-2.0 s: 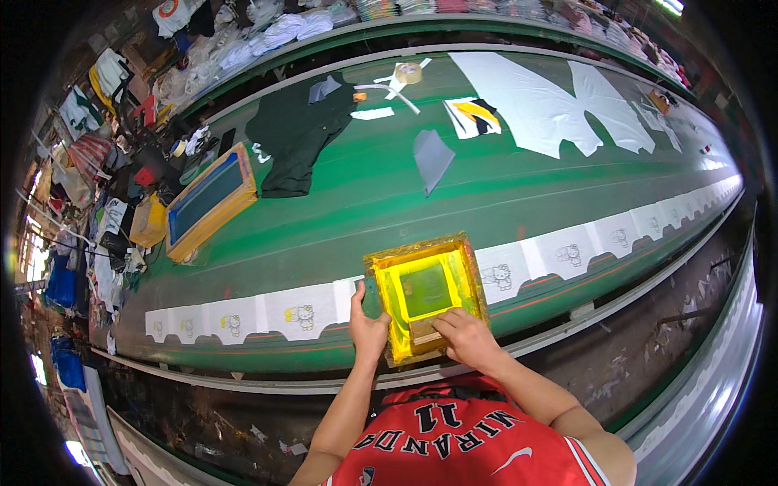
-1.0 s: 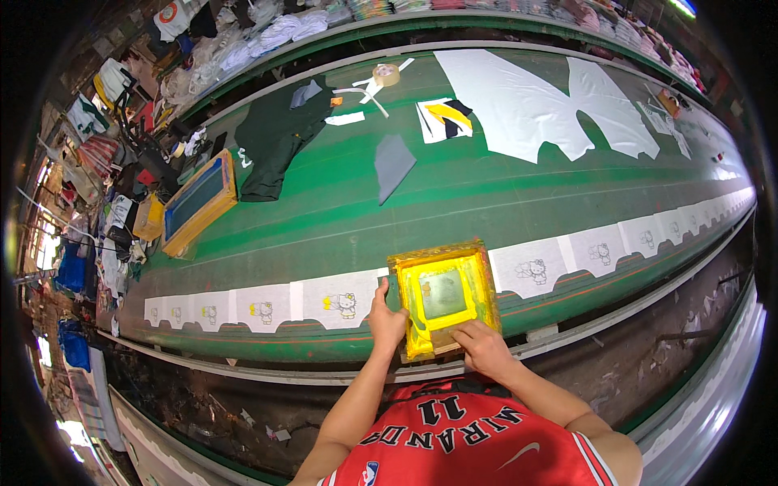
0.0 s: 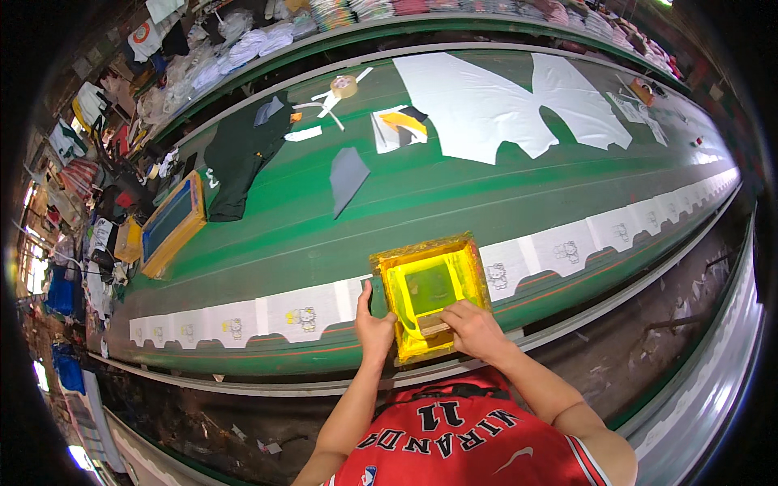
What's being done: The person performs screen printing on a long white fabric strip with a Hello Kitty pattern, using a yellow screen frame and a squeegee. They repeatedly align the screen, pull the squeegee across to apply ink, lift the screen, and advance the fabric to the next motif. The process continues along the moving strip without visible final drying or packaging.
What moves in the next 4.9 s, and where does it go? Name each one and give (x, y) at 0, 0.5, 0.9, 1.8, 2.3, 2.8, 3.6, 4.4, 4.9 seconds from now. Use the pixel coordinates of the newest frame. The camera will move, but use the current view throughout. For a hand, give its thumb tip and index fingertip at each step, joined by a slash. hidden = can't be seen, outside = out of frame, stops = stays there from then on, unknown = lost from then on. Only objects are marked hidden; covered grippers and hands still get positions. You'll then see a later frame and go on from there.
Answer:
yellow screen printing frame: (430, 298) (486, 286) (488, 286) (495, 284) (565, 260) (559, 263) (560, 265) (600, 243) (612, 241)
wooden squeegee: (436, 322) (499, 309) (506, 317) (505, 308) (573, 276) (575, 279) (560, 237) (610, 262) (628, 254)
left hand: (392, 313)/(369, 282) (451, 299)/(428, 272) (450, 300)/(428, 273) (457, 298)/(434, 268) (531, 275)/(512, 246) (530, 277)/(512, 248) (532, 276)/(513, 249) (573, 260)/(556, 233) (595, 252)/(580, 229)
right hand: (456, 329)/(446, 318) (515, 314)/(506, 305) (521, 325)/(513, 315) (520, 315)/(510, 304) (583, 284)/(577, 274) (585, 284)/(577, 274) (571, 239)/(564, 234) (619, 268)/(614, 258) (635, 260)/(632, 252)

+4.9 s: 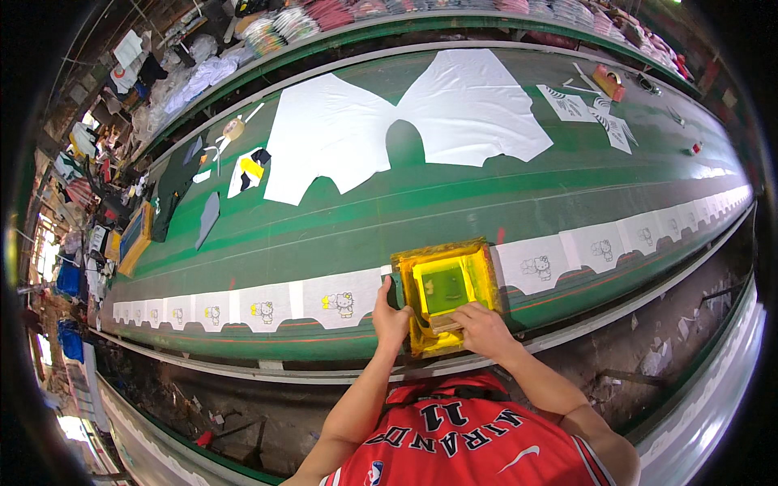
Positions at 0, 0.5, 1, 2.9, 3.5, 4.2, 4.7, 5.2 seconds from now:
yellow screen printing frame: (446, 295) (447, 296) (446, 297) (531, 281) (533, 279) (581, 259) (590, 262) (592, 262)
wooden squeegee: (449, 321) (449, 324) (446, 306) (548, 310) (531, 252) (590, 279) (608, 276) (613, 290)
left hand: (407, 307)/(387, 277) (407, 307)/(386, 277) (407, 308)/(386, 277) (497, 293)/(478, 265) (499, 289)/(480, 261) (547, 277)/(529, 248) (567, 274)/(549, 248) (568, 274)/(551, 246)
right hand: (463, 329)/(455, 318) (466, 331)/(453, 319) (459, 312)/(450, 301) (561, 316)/(553, 305) (539, 259)/(535, 252) (602, 286)/(594, 275) (617, 282)/(611, 272) (621, 293)/(615, 282)

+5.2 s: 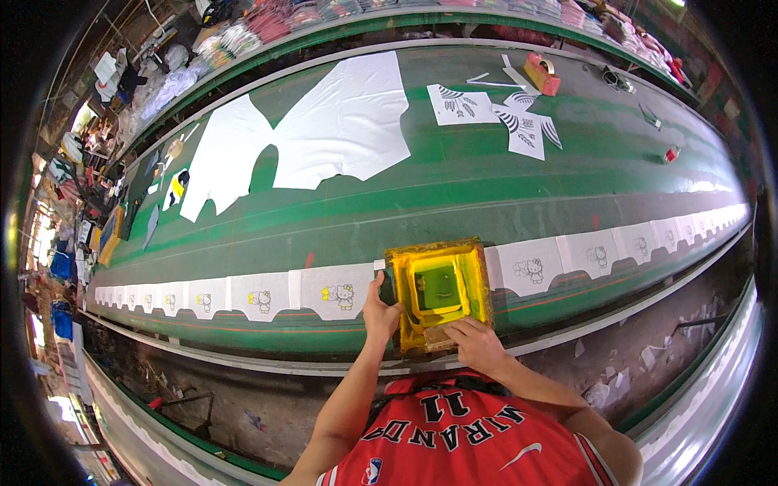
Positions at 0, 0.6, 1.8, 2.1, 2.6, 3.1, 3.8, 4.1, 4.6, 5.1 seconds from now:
yellow screen printing frame: (439, 295) (437, 294) (522, 282) (521, 282) (525, 285) (540, 275) (587, 267) (586, 268) (591, 268) (593, 268)
wooden squeegee: (444, 335) (437, 305) (534, 303) (536, 305) (532, 246) (548, 298) (604, 282) (604, 281) (583, 252) (590, 244)
left hand: (398, 305)/(380, 273) (398, 303)/(378, 271) (488, 293)/(469, 262) (489, 293)/(470, 264) (492, 294)/(473, 262) (504, 292)/(488, 259) (565, 277)/(549, 248) (562, 277)/(547, 249) (565, 269)/(551, 248) (569, 265)/(552, 251)
right hand: (460, 341)/(448, 327) (449, 314)/(443, 303) (543, 311)/(538, 298) (548, 315)/(541, 302) (534, 256)/(527, 248) (560, 306)/(554, 293) (611, 289)/(606, 278) (611, 285)/(607, 278) (590, 257)/(586, 253) (598, 252)/(594, 244)

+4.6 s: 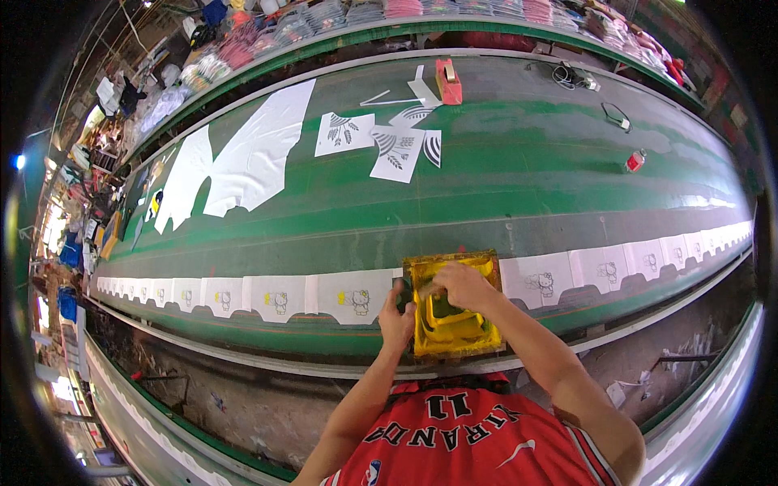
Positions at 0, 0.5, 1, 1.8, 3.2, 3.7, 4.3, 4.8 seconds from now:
yellow screen printing frame: (453, 305) (455, 305) (455, 300) (532, 292) (570, 280) (598, 281) stops
wooden squeegee: (438, 287) (452, 277) (457, 324) (541, 313) (575, 301) (611, 294) (615, 299) (606, 255)
left hand: (412, 303)/(397, 279) (415, 299)/(400, 282) (419, 311)/(400, 281) (499, 300)/(481, 273) (534, 294)/(520, 265) (573, 290)/(563, 263) stops
right hand: (448, 293)/(443, 288) (463, 287)/(457, 278) (471, 333)/(463, 320) (552, 320)/(548, 309) (584, 310)/(581, 299) (617, 303)/(615, 292) (620, 308)/(618, 294) (606, 265)/(601, 254)

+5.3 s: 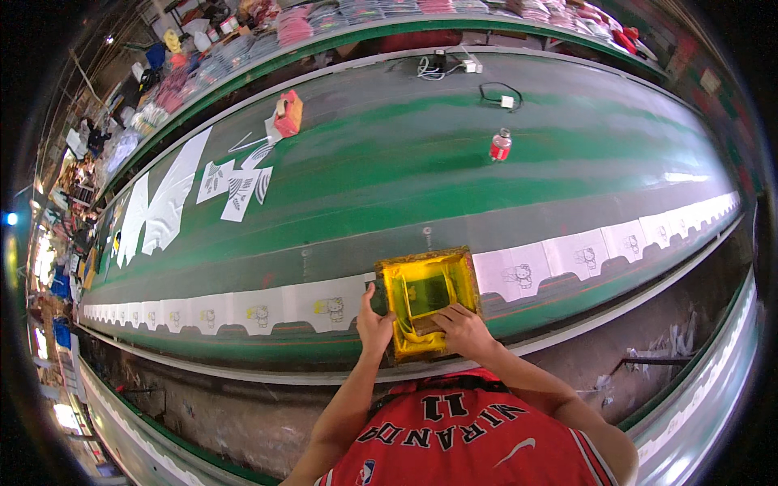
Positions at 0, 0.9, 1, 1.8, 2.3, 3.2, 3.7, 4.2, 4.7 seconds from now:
yellow screen printing frame: (428, 301) (509, 285) (510, 285) (511, 286) (572, 263) (576, 268) (577, 269) (583, 265) (628, 249)
wooden squeegee: (432, 323) (520, 301) (522, 302) (521, 308) (578, 281) (592, 281) (581, 258) (595, 284) (639, 263)
left hand: (393, 312)/(372, 284) (476, 295)/(456, 270) (476, 296)/(456, 271) (477, 299)/(458, 271) (539, 278)/(521, 253) (552, 278)/(535, 254) (549, 278)/(537, 253) (553, 278)/(537, 253) (603, 262)/(591, 241)
right hand: (446, 331)/(439, 321) (531, 308)/(526, 297) (533, 310)/(527, 298) (528, 315)/(525, 304) (588, 289)/(584, 278) (599, 289)/(596, 277) (588, 263)/(583, 256) (600, 293)/(598, 280) (643, 269)/(641, 260)

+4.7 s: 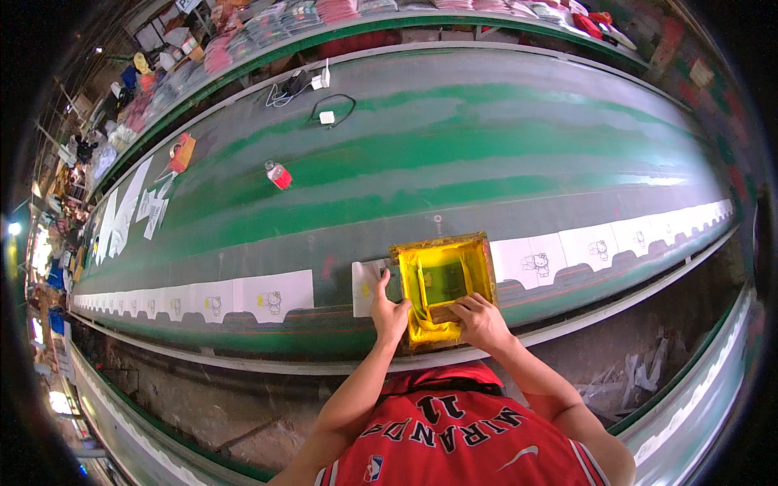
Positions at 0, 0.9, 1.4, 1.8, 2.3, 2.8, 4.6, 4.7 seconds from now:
yellow screen printing frame: (444, 289) (445, 287) (457, 282) (527, 273) (535, 273) stops
wooden squeegee: (449, 312) (458, 317) (468, 315) (537, 298) (551, 294) (555, 295) (563, 302) (554, 303)
white Hello Kitty fabric piece: (367, 288) (371, 286) (374, 287) (384, 285) (384, 285) (384, 285) (384, 285) (378, 283)
left hand: (405, 301)/(386, 273) (399, 301)/(381, 272) (411, 297)/(394, 268) (482, 285)/(465, 256) (495, 283)/(478, 255) (497, 283)/(480, 256) (442, 286)/(430, 278) (403, 286)/(392, 288)
right hand: (458, 321)/(451, 308) (471, 327)/(461, 313) (482, 326)/(471, 310) (543, 308)/(537, 295) (553, 303)/(549, 292) (556, 303)/(553, 293) (521, 313)/(521, 297) (485, 313)/(486, 300)

